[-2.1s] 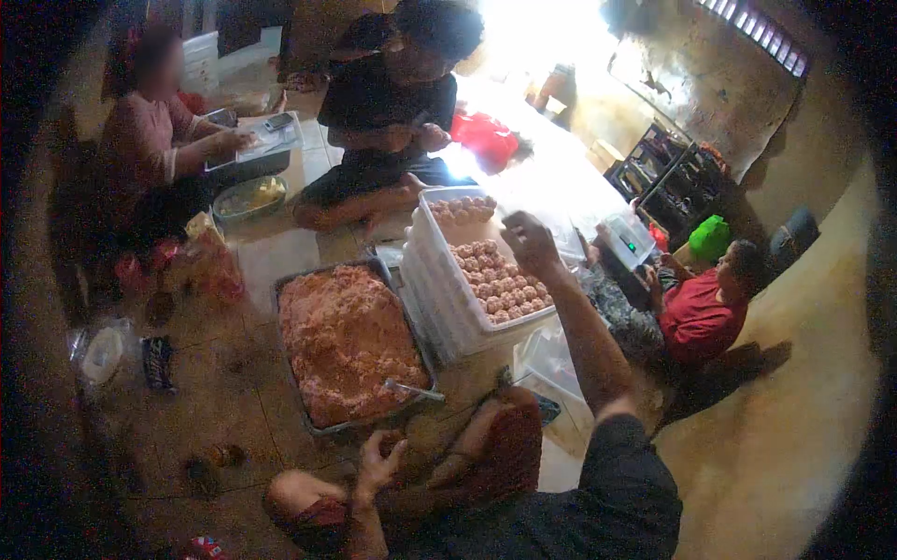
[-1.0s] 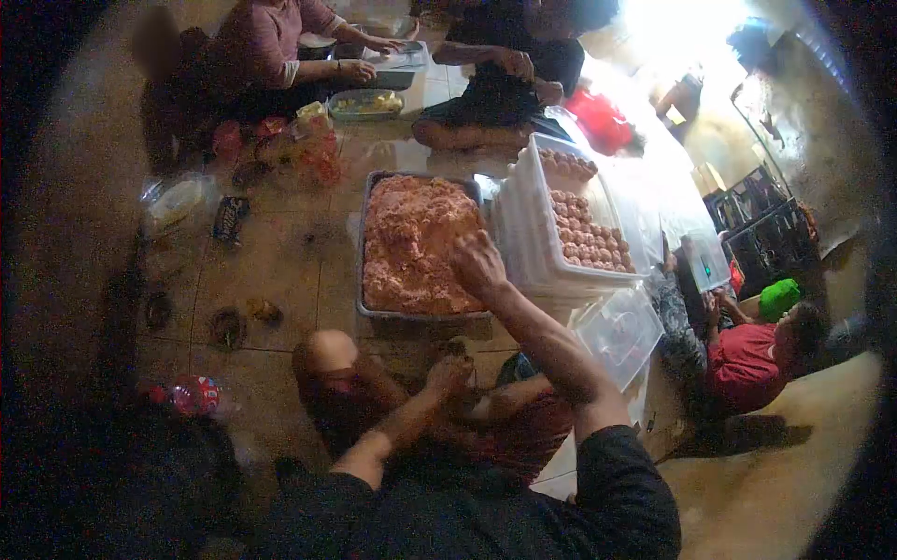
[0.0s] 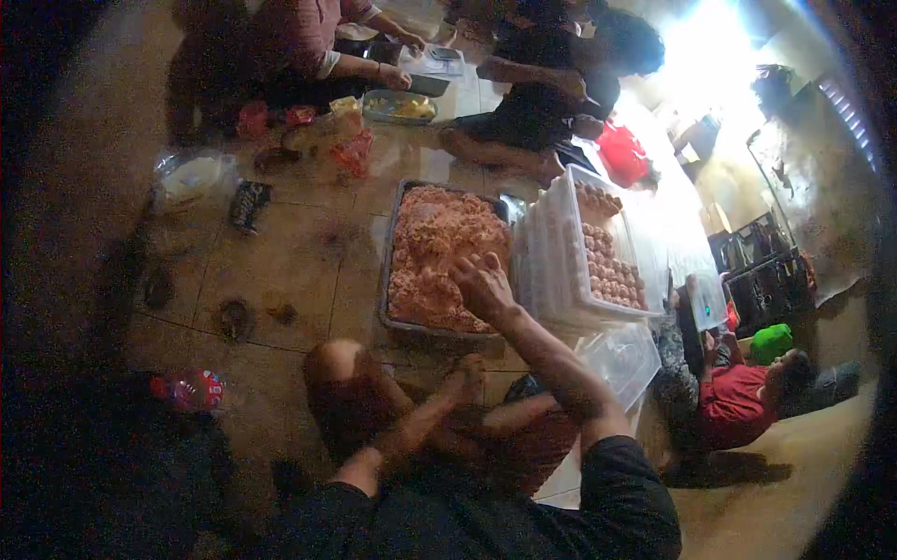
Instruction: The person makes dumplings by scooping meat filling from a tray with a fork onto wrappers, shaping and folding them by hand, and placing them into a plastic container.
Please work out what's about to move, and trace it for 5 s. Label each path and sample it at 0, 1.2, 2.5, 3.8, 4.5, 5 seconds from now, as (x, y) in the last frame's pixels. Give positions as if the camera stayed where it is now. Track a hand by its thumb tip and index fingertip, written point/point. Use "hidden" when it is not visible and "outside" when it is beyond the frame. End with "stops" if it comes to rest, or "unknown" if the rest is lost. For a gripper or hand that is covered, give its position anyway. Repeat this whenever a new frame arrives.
metal fork: hidden (481, 340) hidden hidden (498, 346) (492, 354)
dumpling (round wrapper with meat filling): hidden (455, 319) (446, 375) (443, 370) (463, 353) (453, 339)
left hand: (483, 385)/(484, 372) (409, 284)/(466, 285) (418, 349)/(451, 357) (425, 337)/(453, 362) (432, 303)/(487, 340) (419, 305)/(466, 316)
right hand: (467, 275)/(455, 263) (500, 359)/(494, 348) (447, 322)/(437, 301) (496, 308)/(493, 291) (523, 338)/(516, 321) (510, 368)/(512, 351)

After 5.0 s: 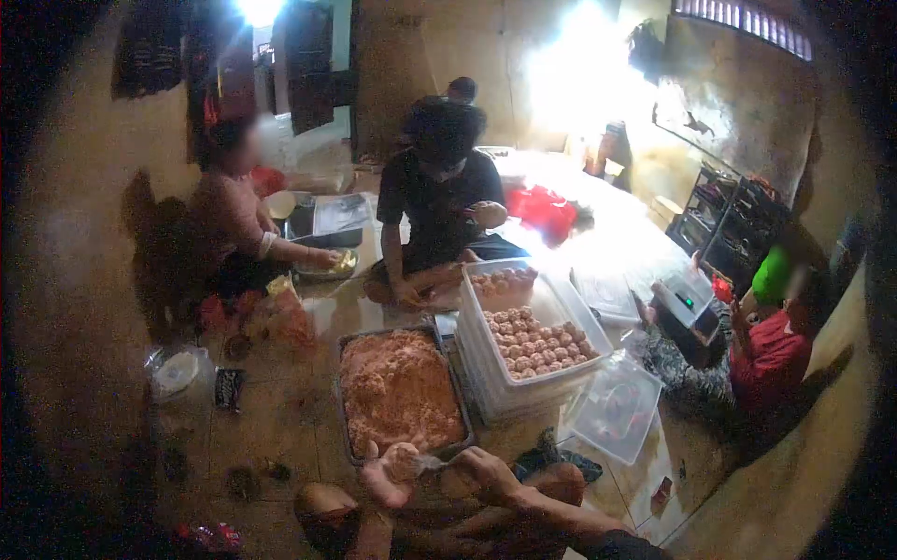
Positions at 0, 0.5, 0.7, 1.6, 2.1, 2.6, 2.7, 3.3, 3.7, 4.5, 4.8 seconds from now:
metal fork: (440, 463) (445, 472) (460, 462) (458, 440) (452, 446) (453, 453) (460, 451) (462, 463) (457, 461) (437, 466) (424, 424)
dumpling (round wrapper with meat filling): (402, 461) (420, 466) (422, 468) (418, 447) (409, 445) (406, 441) (406, 446) (401, 452) (387, 450) (412, 458) (407, 471)
left hand: (364, 441)/(407, 439) (380, 447)/(422, 447) (387, 444)/(430, 447) (412, 444)/(436, 443) (412, 441)/(431, 440) (422, 437)/(435, 443) (422, 437)/(434, 443) (418, 441)/(428, 447) (395, 446)/(396, 444) (422, 448)/(413, 446) (423, 471)/(408, 463)
right hand: (463, 469)/(458, 455) (460, 486)/(455, 469) (477, 480)/(471, 460) (470, 446)/(467, 438) (471, 451)/(463, 441) (468, 464)/(458, 455) (473, 462)/(464, 453) (470, 471)/(461, 465) (462, 473)/(455, 471) (454, 472)/(451, 465) (436, 431)/(435, 424)

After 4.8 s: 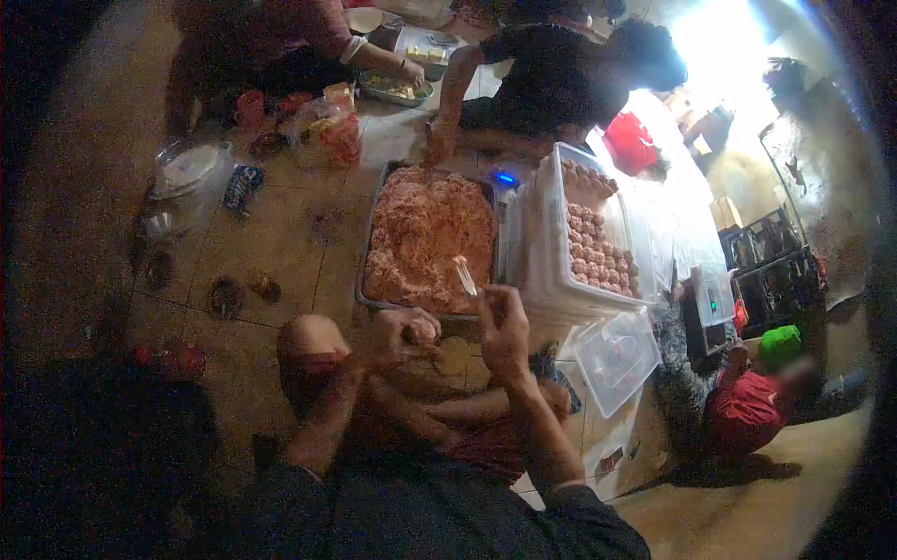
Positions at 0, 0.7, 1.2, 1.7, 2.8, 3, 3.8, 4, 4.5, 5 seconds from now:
metal fork: (472, 287) (472, 330) (458, 342) (449, 344) (464, 347) (460, 346) (465, 342) (479, 338) (470, 305) (474, 299)
dumpling (round wrapper with meat filling): (422, 332) (428, 315) (424, 324) (422, 325) (431, 329) (433, 326) (430, 328) (422, 335) (413, 339) (439, 310)
left hand: (440, 337)/(426, 322) (450, 336)/(443, 322) (452, 334)/(442, 318) (443, 331)/(434, 319) (445, 335)/(441, 329) (440, 337)/(439, 328) (443, 339)/(435, 328) (445, 344)/(442, 327) (431, 355)/(431, 340) (405, 292)/(443, 299)
right hand: (482, 300)/(484, 291) (490, 346)/(488, 337) (476, 351)/(474, 345) (465, 353)/(464, 349) (476, 354)/(476, 349) (470, 356)/(470, 348) (476, 350)/(477, 345) (489, 350)/(489, 346) (485, 315)/(493, 303) (473, 314)/(481, 281)

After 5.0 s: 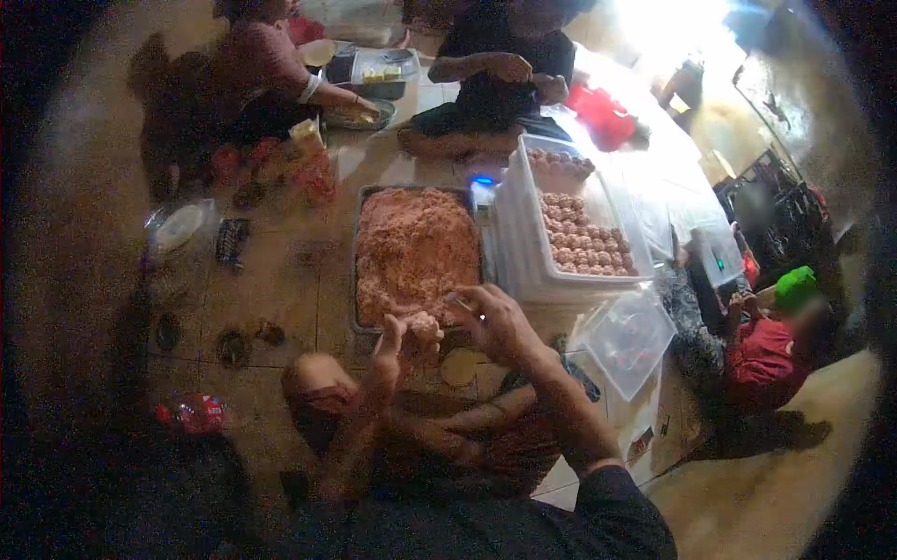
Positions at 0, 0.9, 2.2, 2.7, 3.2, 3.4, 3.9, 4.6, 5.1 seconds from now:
metal fork: (468, 308) (463, 320) (435, 254) hidden hidden hidden hidden (451, 293) (444, 332)
dumpling (round wrapper with meat filling): (423, 328) (593, 219) hidden hidden hidden hidden hidden hidden hidden
dumpling (round wrapper with meat filling): hidden hidden hidden hidden hidden hidden hidden (426, 301) (389, 319)
left hand: (385, 317)/(428, 316) (431, 355)/(421, 351) (474, 376)/(473, 376) (480, 360)/(485, 360) (488, 373)/(485, 354) (486, 370)/(483, 354) (485, 375)/(485, 360) (374, 281)/(422, 274) (342, 296)/(388, 282)
right hand: (457, 326)/(459, 292) (589, 206)/(594, 205) (450, 267)/(442, 243) (440, 266)/(437, 246) (450, 265)/(435, 252) (442, 267)/(437, 250) (441, 265)/(432, 253) (470, 303)/(466, 294) (467, 351)/(452, 327)

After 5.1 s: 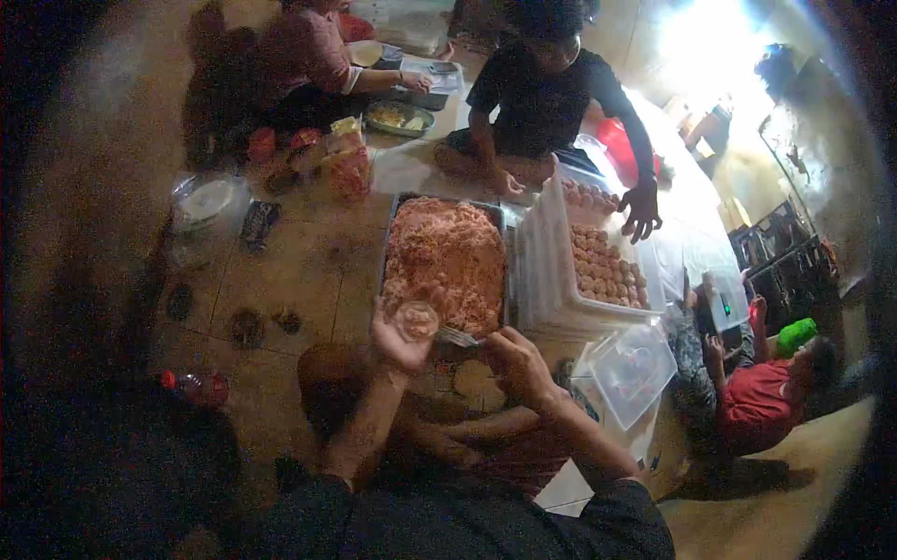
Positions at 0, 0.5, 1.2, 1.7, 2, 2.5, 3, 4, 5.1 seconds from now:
metal fork: (469, 340) (456, 342) (443, 335) (445, 350) (456, 340) (452, 334) (456, 338) (448, 349) hidden
dumpling (round wrapper with meat filling): (416, 321) (420, 342) (414, 337) (419, 340) (421, 339) (411, 339) (428, 332) (405, 333) (462, 343)
left hand: (373, 293)/(421, 285) (391, 300)/(450, 316) (376, 300)/(431, 307) (376, 304)/(430, 303) (389, 308)/(443, 319) (377, 306)/(433, 307) (382, 299)/(440, 306) (366, 310)/(412, 309) (455, 360)/(468, 328)
right hand: (488, 361)/(477, 336) (475, 356)/(461, 339) (466, 350)/(452, 330) (459, 361)/(454, 352) (473, 354)/(463, 347) (473, 350)/(470, 341) (484, 342)/(479, 334) (461, 372)/(460, 352) (475, 340)/(470, 332)

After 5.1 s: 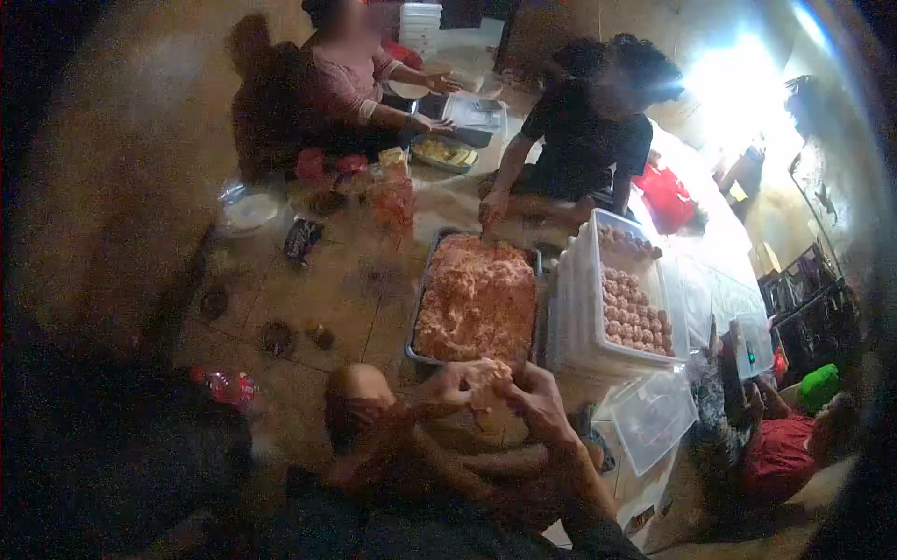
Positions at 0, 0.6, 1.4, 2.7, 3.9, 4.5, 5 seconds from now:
metal fork: hidden (486, 399) (496, 394) hidden (490, 404) (502, 355) (485, 391)
dumpling (round wrapper with meat filling): (489, 377) (473, 367) (473, 373) (477, 388) (469, 389) (456, 387) (463, 384)
left hand: (481, 393)/(496, 363) (480, 364)/(488, 352) (485, 370)/(490, 369) (484, 393)/(492, 383) (479, 397)/(473, 386) (466, 401)/(463, 394) (473, 391)/(468, 384)
right hand: (503, 374)/(499, 366) (494, 411)/(487, 404) (503, 405)/(500, 393) (486, 431)/(488, 411) (508, 421)/(506, 411) (511, 366)/(512, 351) (504, 405)/(501, 395)

